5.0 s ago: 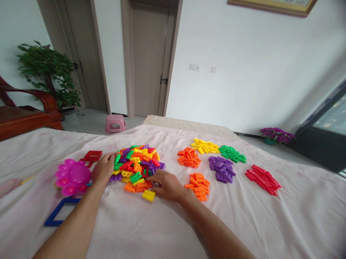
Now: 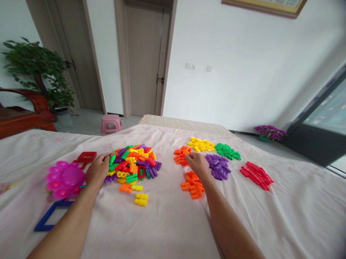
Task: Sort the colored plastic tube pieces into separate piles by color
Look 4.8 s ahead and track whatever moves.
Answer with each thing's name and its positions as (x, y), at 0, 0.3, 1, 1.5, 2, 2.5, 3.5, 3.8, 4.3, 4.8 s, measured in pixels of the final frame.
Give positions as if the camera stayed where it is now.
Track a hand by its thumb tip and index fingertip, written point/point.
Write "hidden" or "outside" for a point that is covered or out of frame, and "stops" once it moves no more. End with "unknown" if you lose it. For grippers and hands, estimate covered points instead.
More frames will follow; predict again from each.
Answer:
purple double tube piece: (158, 166) (158, 166) (163, 159) hidden hidden hidden hidden hidden hidden hidden
purple double tube piece: (153, 172) (153, 172) (153, 172) (153, 172) (153, 172) (164, 166) hidden hidden hidden hidden
red double tube piece: hidden hidden (153, 163) (153, 163) (153, 163) (153, 163) (153, 163) (156, 171) (182, 153) (257, 168)
right hand: (189, 156)/(189, 161) (167, 165)/(165, 166) (168, 161)/(166, 159) (223, 155)/(222, 154) (171, 160)/(169, 155) (161, 169)/(160, 162) (186, 155)/(183, 152) (153, 176)/(157, 168) (182, 154)/(182, 152) (258, 170)/(258, 166)

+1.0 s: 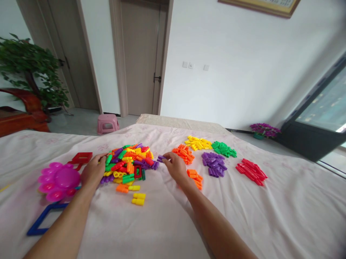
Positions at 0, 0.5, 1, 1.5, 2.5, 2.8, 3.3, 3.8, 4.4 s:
red double tube piece: (149, 162) (149, 162) (149, 162) (149, 162) (149, 162) (153, 170) (179, 151) (252, 165) hidden
left hand: (104, 157)/(106, 156) (104, 157)/(106, 156) (104, 157)/(106, 156) (104, 157)/(106, 156) (104, 157)/(106, 156) (105, 156)/(106, 156) (104, 157)/(105, 157) (103, 156)/(104, 157) (134, 187)/(126, 164)
right hand: (165, 160)/(164, 158) (219, 152)/(218, 152) (168, 159)/(166, 154) (158, 168)/(157, 161) (183, 154)/(180, 151) (150, 175)/(154, 168) (179, 153)/(179, 151) (252, 167)/(253, 163) (164, 191)/(158, 178)

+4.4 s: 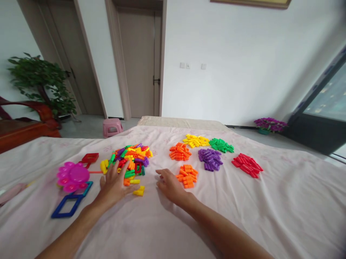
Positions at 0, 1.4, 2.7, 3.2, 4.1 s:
purple double tube piece: (145, 162) (165, 153) hidden hidden hidden
yellow double tube piece: (139, 191) (139, 191) (139, 191) (153, 165) hidden
left hand: (135, 181)/(127, 161) (119, 152)/(117, 151) (118, 151)/(119, 147) stops
right hand: (161, 183)/(155, 172) (165, 155)/(165, 154) (164, 161)/(159, 159) (158, 169)/(153, 162) (170, 149)/(166, 146)

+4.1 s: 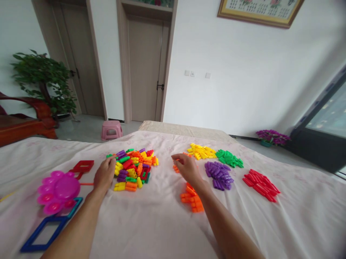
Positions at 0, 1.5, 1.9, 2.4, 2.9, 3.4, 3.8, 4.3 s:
yellow single tube piece: (139, 183) (203, 153) hidden hidden hidden hidden hidden hidden
bunch of small magnetic tiles: (145, 175) (145, 175) (145, 175) (152, 175) (158, 177) (159, 171) (153, 167) (99, 161)
left hand: (113, 159)/(116, 157) (113, 160)/(116, 157) (115, 159)/(117, 157) (123, 159)/(126, 156) (117, 159)/(120, 157) (145, 164)/(145, 155) (152, 167)/(154, 163) (97, 159)/(94, 159)
right hand: (176, 162)/(172, 158) (203, 157)/(204, 152) (180, 160)/(175, 156) (153, 181)/(149, 175) (161, 177)/(158, 176) (158, 170)/(159, 169) (156, 170)/(152, 165) (143, 185)/(139, 180)

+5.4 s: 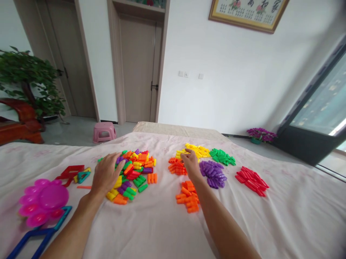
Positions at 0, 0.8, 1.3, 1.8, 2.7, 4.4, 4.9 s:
purple tube piece: (148, 170) (148, 170) (148, 170) (160, 167) (207, 164) hidden hidden
yellow double tube piece: hidden hidden (162, 179) (162, 179) (162, 179) (201, 150) hidden
pile of mixed-color tubes: (131, 173) (135, 173) (141, 174) stops
right hand: (181, 154)/(184, 150) (197, 167)/(195, 162) (196, 169)/(194, 165) (168, 169)/(159, 166) (208, 165)/(208, 160) (202, 154)/(200, 149) (205, 158)/(199, 154)

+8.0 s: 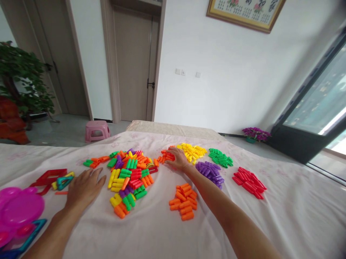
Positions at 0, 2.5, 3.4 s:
pile of orange double tubes: (184, 201) (177, 180) (182, 180)
right hand: (167, 160)/(167, 152) (173, 190)/(170, 180) (149, 179)/(150, 175)

